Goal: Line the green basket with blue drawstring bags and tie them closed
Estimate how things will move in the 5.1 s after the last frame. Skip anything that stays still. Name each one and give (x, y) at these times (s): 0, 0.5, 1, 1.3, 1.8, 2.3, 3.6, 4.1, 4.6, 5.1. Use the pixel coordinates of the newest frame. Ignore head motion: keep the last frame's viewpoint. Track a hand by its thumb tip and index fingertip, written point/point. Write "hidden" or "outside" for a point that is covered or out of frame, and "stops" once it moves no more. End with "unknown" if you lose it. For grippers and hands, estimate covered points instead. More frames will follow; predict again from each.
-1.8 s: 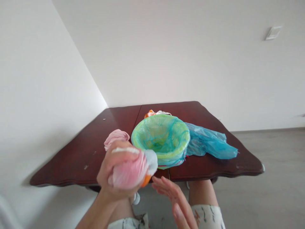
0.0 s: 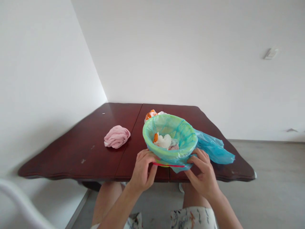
green plastic basket: (170, 140) (170, 141) (170, 145) (172, 147) (170, 152) stops
blue drawstring bag: (170, 141) (170, 142) (175, 141) (176, 141) (170, 143) (170, 132) (168, 157) (173, 161) (183, 173) (187, 171)
left hand: (154, 163)/(158, 163) (160, 166)/(163, 167) (154, 152)/(154, 155) (159, 147)/(157, 151) (147, 128)/(141, 136) (155, 101)/(150, 112) (128, 167)/(122, 163) (148, 185)/(148, 179) (127, 187)/(123, 202) (92, 168)/(76, 138)
right hand: (185, 164)/(187, 167) (179, 167)/(188, 171) (197, 155)/(202, 162) (193, 152)/(200, 159) (199, 139)/(204, 146) (189, 114)/(193, 119) (213, 181)/(211, 186) (241, 197)/(230, 202) (276, 210)/(260, 189) (257, 172)/(247, 140)

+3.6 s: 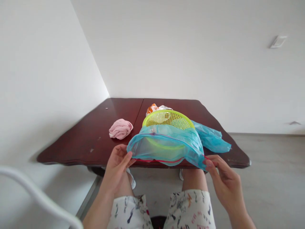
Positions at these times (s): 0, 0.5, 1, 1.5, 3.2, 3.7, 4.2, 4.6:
blue drawstring bag: (167, 144) (172, 147) (180, 156) (182, 154) hidden (179, 214) (180, 187) (188, 177)
left hand: (131, 153)/(126, 150) (149, 167)/(150, 164) (132, 168)/(128, 180) (103, 145)/(88, 123) unknown
right hand: (207, 163)/(205, 168) (228, 173)/(219, 178) (255, 181)/(244, 165) (240, 150)/(235, 125) unknown

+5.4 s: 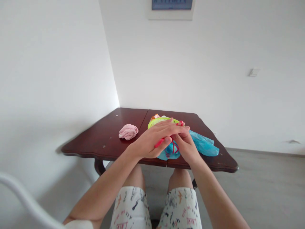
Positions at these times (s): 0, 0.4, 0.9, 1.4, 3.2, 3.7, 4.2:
blue drawstring bag: (169, 151) (168, 137) (166, 137) (165, 139) hidden (186, 121) (186, 121)
pink cloth: (128, 132) (128, 132) (128, 132) (128, 132) (128, 132) (132, 130) (130, 147)
left hand: (171, 141)/(189, 140) (157, 127)/(160, 134) (159, 138)/(152, 141) (160, 142)/(159, 145) (136, 137)/(130, 130) (134, 135)/(132, 131) (130, 151)/(129, 144)
right hand: (172, 130)/(166, 131) (195, 117)/(189, 128) (191, 127)/(181, 136) (166, 146)/(167, 134) unknown

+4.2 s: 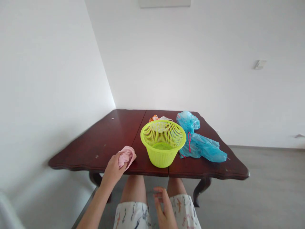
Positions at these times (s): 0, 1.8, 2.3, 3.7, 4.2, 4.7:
green plastic basket: (163, 143) (163, 142) (166, 145) (172, 144) stops
pink cloth: (126, 156) (180, 122) (162, 132) hidden (178, 149) (179, 148)
left hand: (125, 161)/(124, 153) (162, 157)/(148, 133) (163, 155)/(148, 143) (170, 156)/(155, 142) stops
right hand: (156, 199)/(154, 191) (175, 124)/(179, 116) (164, 140)/(159, 140) unknown

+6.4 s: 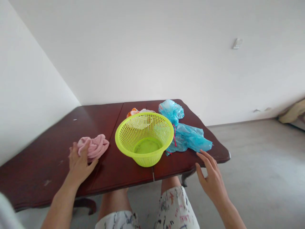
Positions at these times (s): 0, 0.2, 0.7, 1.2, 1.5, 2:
blue drawstring bag: (190, 139) (187, 139) (195, 174) (200, 211) outside outside
pink cloth: (93, 146) (90, 147) (86, 150) stops
left hand: (98, 154)/(92, 143) (94, 154)/(84, 144) (153, 207)/(152, 188) (166, 207)/(167, 211) (147, 206)/(158, 199) (156, 217)/(159, 218)
right hand: (198, 164)/(197, 153) (196, 150)/(199, 141) (224, 181)/(222, 186) (224, 168)/(232, 169) outside (155, 226)/(153, 215)

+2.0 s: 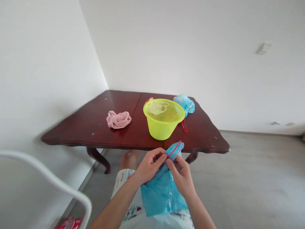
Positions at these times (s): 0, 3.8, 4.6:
blue drawstring bag: (164, 186) (159, 112) (165, 109)
left hand: (168, 153)/(168, 159) (131, 107)/(130, 109) (147, 105)/(149, 106)
right hand: (167, 158)/(164, 158) (163, 111)/(161, 113) (175, 102)/(174, 102)

